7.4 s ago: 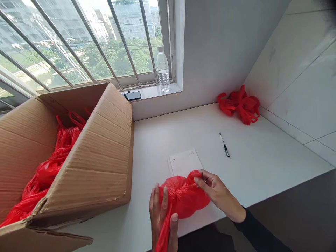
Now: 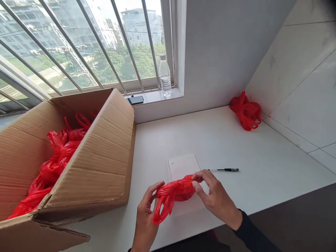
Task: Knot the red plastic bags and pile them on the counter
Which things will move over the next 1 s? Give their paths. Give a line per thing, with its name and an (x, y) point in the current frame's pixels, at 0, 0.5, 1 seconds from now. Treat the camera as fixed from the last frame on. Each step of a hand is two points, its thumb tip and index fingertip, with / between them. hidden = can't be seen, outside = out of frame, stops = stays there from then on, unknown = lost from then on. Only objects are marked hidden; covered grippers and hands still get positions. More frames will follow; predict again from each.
red plastic bag: (174, 192) (179, 196) (179, 199)
left hand: (165, 196)/(164, 183) (167, 209)/(170, 200) (164, 206)/(166, 197)
right hand: (194, 180)/(192, 181) (204, 182)/(201, 184) (202, 186)/(200, 186)

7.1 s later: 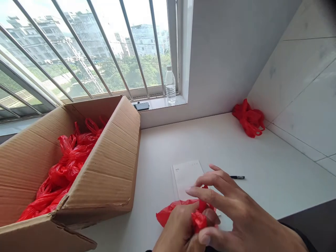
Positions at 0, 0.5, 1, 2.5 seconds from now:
red plastic bag: (188, 212) (193, 216) (197, 220) (190, 196)
left hand: (217, 225)/(212, 235) (204, 206)/(206, 219) (179, 201)/(190, 187) (187, 200)/(189, 182)

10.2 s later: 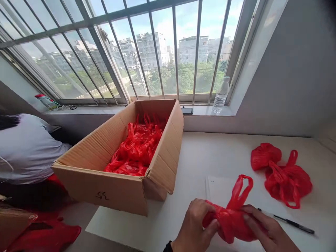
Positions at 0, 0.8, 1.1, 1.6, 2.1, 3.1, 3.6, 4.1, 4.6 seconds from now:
red plastic bag: (231, 218) (222, 223) (225, 221) (222, 215) (223, 212) (226, 209) (229, 208) (234, 215) (227, 219)
left hand: (220, 221)/(217, 217) (213, 210)/(216, 208) (224, 231)/(225, 230) (222, 223)/(223, 213) (212, 208)/(214, 212) (203, 194)/(200, 192) (204, 199)/(203, 203) (214, 212)/(204, 216) (213, 215)/(202, 222)

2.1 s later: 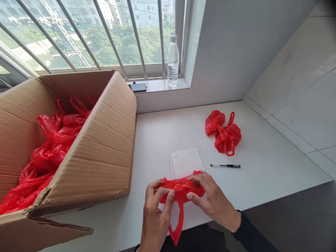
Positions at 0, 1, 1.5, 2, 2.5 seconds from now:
red plastic bag: (181, 190) (183, 187) (183, 188) (186, 195) (181, 201)
left hand: (171, 192)/(174, 194) (159, 185)/(159, 181) (158, 192)/(158, 195) (166, 203)/(156, 212) (165, 207)/(154, 221)
right hand: (191, 191)/(191, 186) (211, 176)/(209, 181) (211, 180)/(208, 181) (234, 197)/(227, 179) (190, 216)/(188, 195)

